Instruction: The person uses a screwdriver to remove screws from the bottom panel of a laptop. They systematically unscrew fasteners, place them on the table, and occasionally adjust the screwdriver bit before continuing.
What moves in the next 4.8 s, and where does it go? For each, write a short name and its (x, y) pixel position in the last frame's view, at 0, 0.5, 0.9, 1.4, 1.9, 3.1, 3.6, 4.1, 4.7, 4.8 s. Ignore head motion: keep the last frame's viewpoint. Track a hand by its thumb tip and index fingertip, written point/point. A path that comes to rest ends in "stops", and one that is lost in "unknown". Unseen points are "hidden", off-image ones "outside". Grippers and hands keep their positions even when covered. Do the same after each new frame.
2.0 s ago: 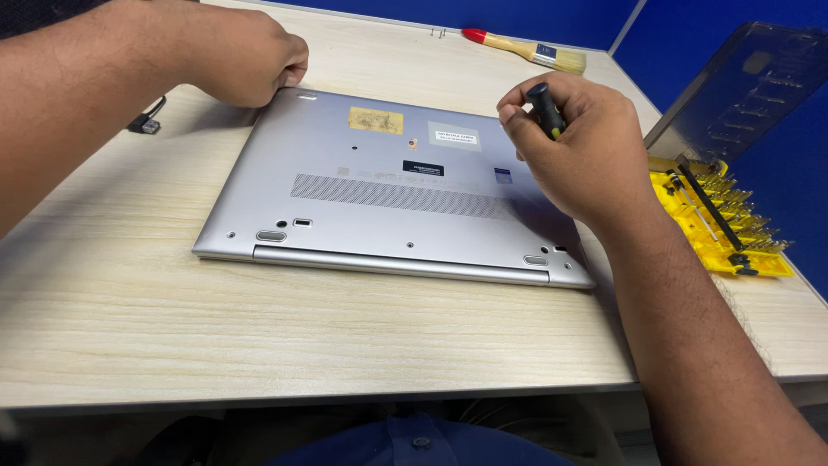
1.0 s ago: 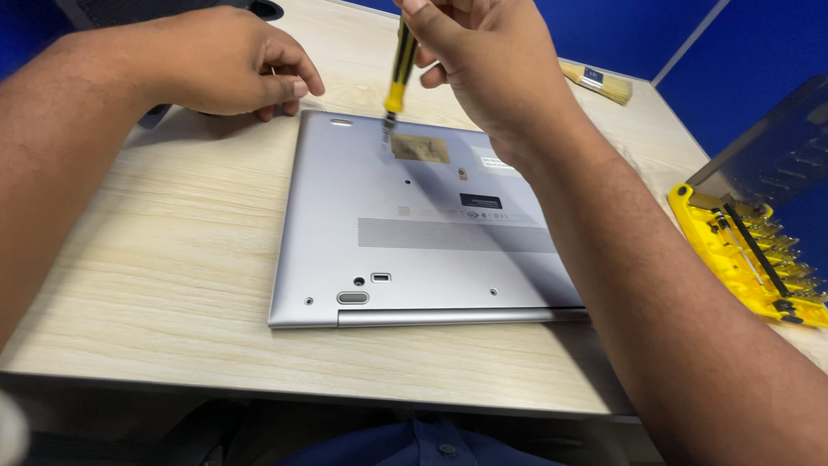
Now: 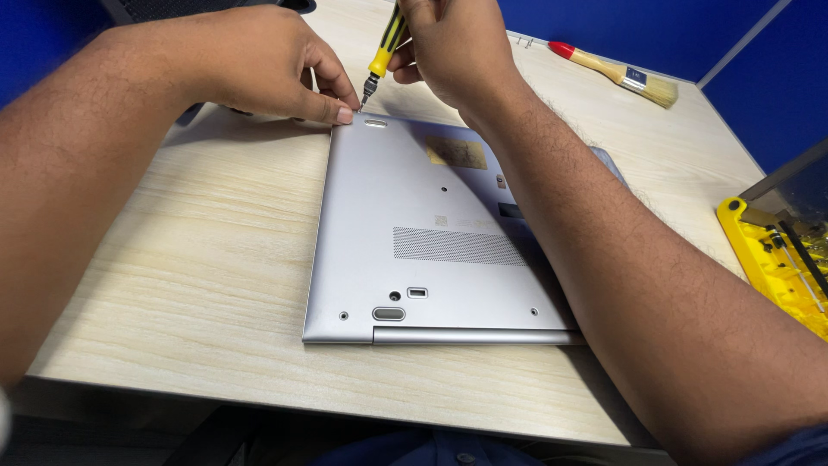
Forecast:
yellow and black screwdriver: (388, 41) (389, 44) (388, 44) (377, 36) (371, 29) (370, 32) (366, 28) (366, 27) (377, 27) (378, 28)
left hand: (349, 124)/(344, 103) (346, 124)/(339, 104) (326, 83)/(347, 86) (367, 20)/(370, 35) (384, 47)/(372, 57) (375, 13)/(393, 28) (389, 33)/(384, 40) (386, 29)/(372, 30) (381, 35)/(397, 40) (383, 36)/(397, 38)
right hand: outside/(402, 21) outside/(401, 18) outside/(402, 16) outside outside (430, 14)/(414, 26) (417, 7)/(407, 8) (416, 5)/(408, 8) outside/(398, 3) outside/(399, 2)

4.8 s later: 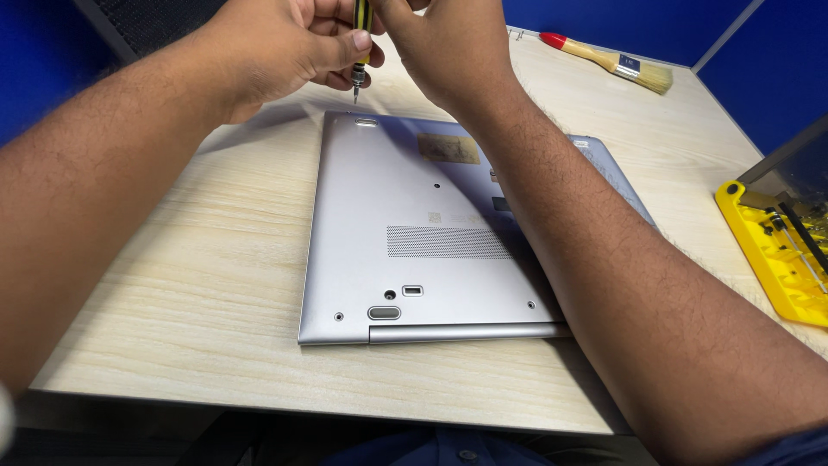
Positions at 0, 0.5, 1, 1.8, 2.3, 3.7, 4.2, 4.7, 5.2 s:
silver laptop: (477, 221) (477, 221) (477, 221) (477, 221) (477, 221) (483, 221) (486, 222) (484, 208) (484, 200)
yellow and black screwdriver: (362, 26) (612, 34) (634, 76) (678, 91) (685, 133) (673, 139) (679, 148) (765, 328) (763, 326)
small metal screwdriver bit: (356, 96) (574, 84) (595, 129) (658, 134) hidden hidden hidden hidden hidden
left hand: (366, 33)/(382, 34) (384, 114)/(375, 85) (364, 139)/(351, 94) (342, 147)/(337, 90) (295, 140)/(273, 124) (312, 140)/(304, 114) (312, 138)/(276, 131) (344, 126)/(292, 155) (332, 143)/(293, 140)
right hand: outside outside (643, 46)/(664, 41) (691, 38)/(687, 43) (640, 129)/(654, 138) (624, 130)/(623, 151) (632, 145)/(634, 163) (684, 345)/(690, 297) (701, 327)/(702, 304)

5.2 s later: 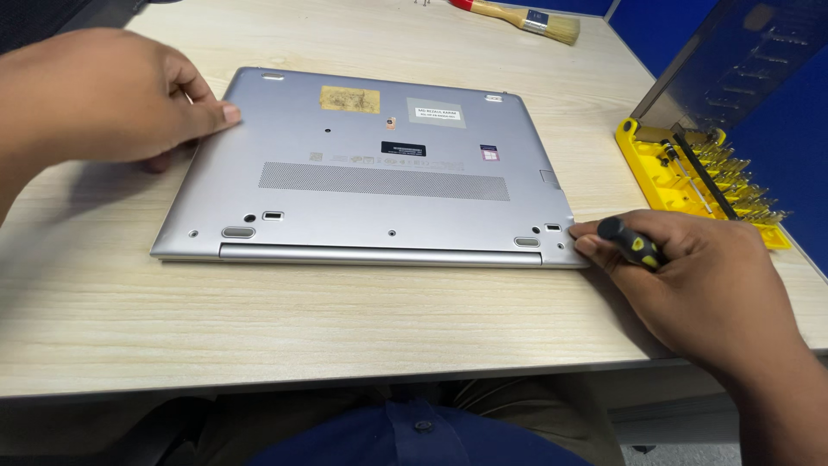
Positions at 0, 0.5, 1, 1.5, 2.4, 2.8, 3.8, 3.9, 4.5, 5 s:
silver laptop: (382, 164) (385, 161) (391, 157) (397, 160) (392, 162) (394, 159) (406, 172) (409, 178) (362, 147) (367, 165)
yellow and black screwdriver: (637, 249) (625, 249) (617, 232) (620, 255) (630, 257) (634, 252) (637, 159) (624, 212) (653, 222) (691, 257)
left hand: (225, 123)/(187, 125) (180, 213)/(193, 201) (194, 237)/(202, 210) (214, 274)/(207, 242) (209, 261)/(219, 226) (224, 157)/(204, 79) (192, 90)/(198, 113) (215, 72)/(217, 63) (157, 94)/(133, 101) (186, 200)/(166, 144)
right hand: (587, 258)/(590, 238) (563, 270)/(573, 225) (575, 247)/(582, 214) (573, 252)/(590, 219) (568, 244)/(579, 220) (576, 250)/(590, 225) (567, 167)/(585, 163) (547, 231)/(583, 191) (583, 217)/(605, 191) (620, 242)/(610, 205)

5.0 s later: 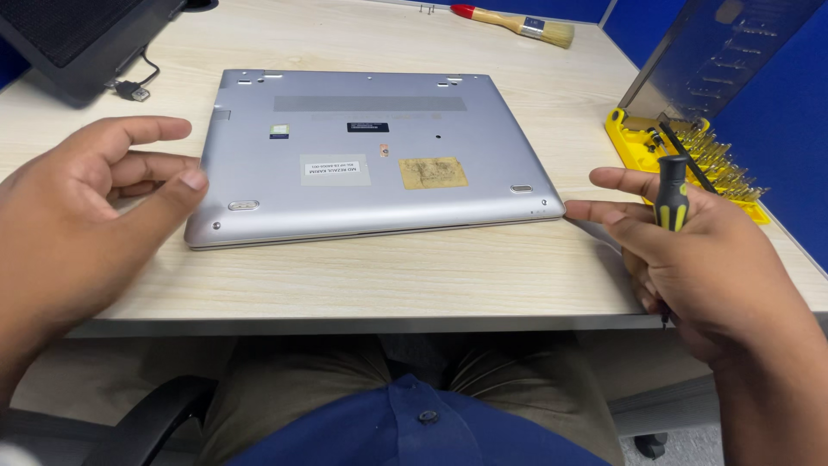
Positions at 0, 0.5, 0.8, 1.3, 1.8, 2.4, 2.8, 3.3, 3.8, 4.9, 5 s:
yellow and black screwdriver: (671, 214) (643, 213) (565, 193) (550, 187) (543, 203) (529, 206) (611, 172) (593, 180) (584, 186) stops
small metal screwdriver bit: hidden (648, 309) (515, 283) (442, 201) (444, 197) (417, 186) (419, 207) (429, 211) (438, 214) (435, 207) (434, 200)
small metal screwdriver bit: hidden hidden hidden hidden hidden hidden hidden hidden hidden (803, 170) (736, 165)
left hand: (201, 176)/(182, 127) (282, 176)/(265, 133) (496, 266)/(477, 237) (465, 235)/(460, 227) (445, 202)/(443, 195) (406, 170)/(406, 183) (404, 156)/(401, 245) (447, 195)/(442, 201) (430, 173)/(416, 254) (428, 172)/(417, 251) (427, 172)/(422, 239)
right hand: (613, 217)/(604, 185) (648, 160)/(618, 172) (673, 129)/(585, 150) (600, 171)/(562, 179) (585, 177)/(549, 198) (585, 187)/(558, 193) (601, 181)/(590, 155) (587, 216)/(574, 184) (792, 194)/(783, 204) (802, 159)/(796, 171) (761, 153)/(753, 160)

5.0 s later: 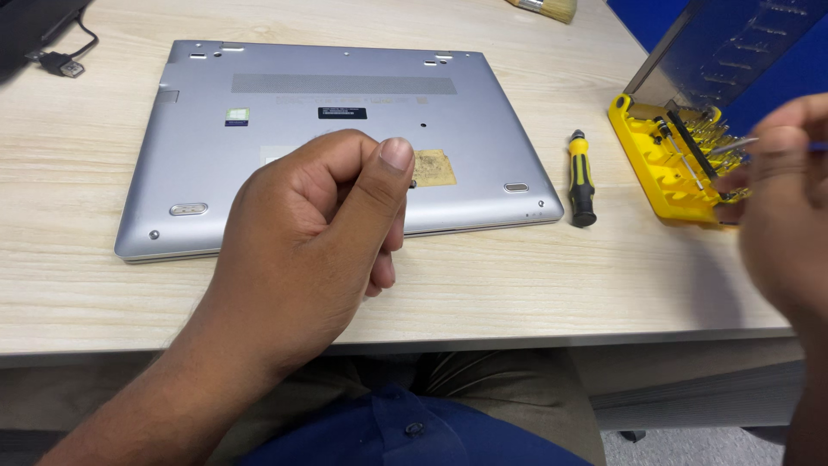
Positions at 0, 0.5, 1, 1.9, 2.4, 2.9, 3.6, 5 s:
small metal screwdriver bit: (411, 183) (420, 189) (428, 195) (430, 201) (457, 212) (445, 219) (428, 229) hidden
small metal screwdriver bit: (735, 145) (438, 184) (502, 190) (490, 205) hidden hidden hidden (708, 112)
left hand: (403, 150)/(398, 227) (415, 179)/(430, 176) (415, 169)/(418, 192) (423, 174)/(423, 196) (447, 200)/(456, 196) (449, 210)/(451, 214) (432, 201)/(423, 218) (535, 201)/(545, 208)
right hand: (763, 132)/(753, 140) (464, 193)/(455, 194) (512, 195)/(485, 174) (486, 215)/(472, 179) (505, 197)/(476, 200) (458, 232)/(456, 226) (672, 141)/(634, 196) (729, 101)/(735, 106)

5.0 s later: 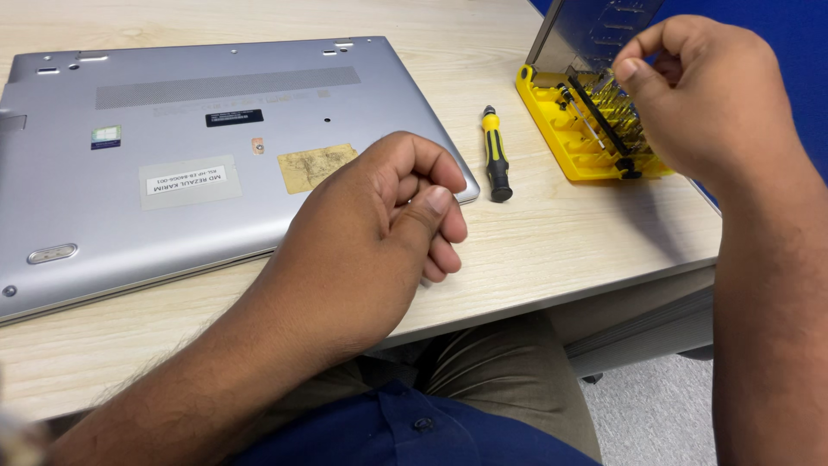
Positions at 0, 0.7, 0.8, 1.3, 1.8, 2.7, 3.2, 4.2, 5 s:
small metal screwdriver bit: hidden hidden hidden hidden hidden (314, 172) (330, 178) hidden hidden
small metal screwdriver bit: (604, 82) hidden hidden hidden hidden (374, 162) (372, 167) (383, 177) (541, 224)
left hand: (444, 192)/(459, 196) (347, 195)/(344, 204) (334, 196)/(333, 206) (320, 216)/(321, 236) (320, 227)/(326, 250) (286, 159)/(336, 187) (311, 170)/(345, 197) (355, 178)/(368, 219) (481, 167)/(510, 143)
right hand: (620, 70)/(627, 74) (360, 175)/(357, 183) (344, 177)/(343, 185) (336, 203)/(331, 204) (351, 217)/(340, 223) (375, 172)/(385, 103) (367, 184)/(386, 111) (395, 177)/(374, 171) (545, 202)/(554, 211)

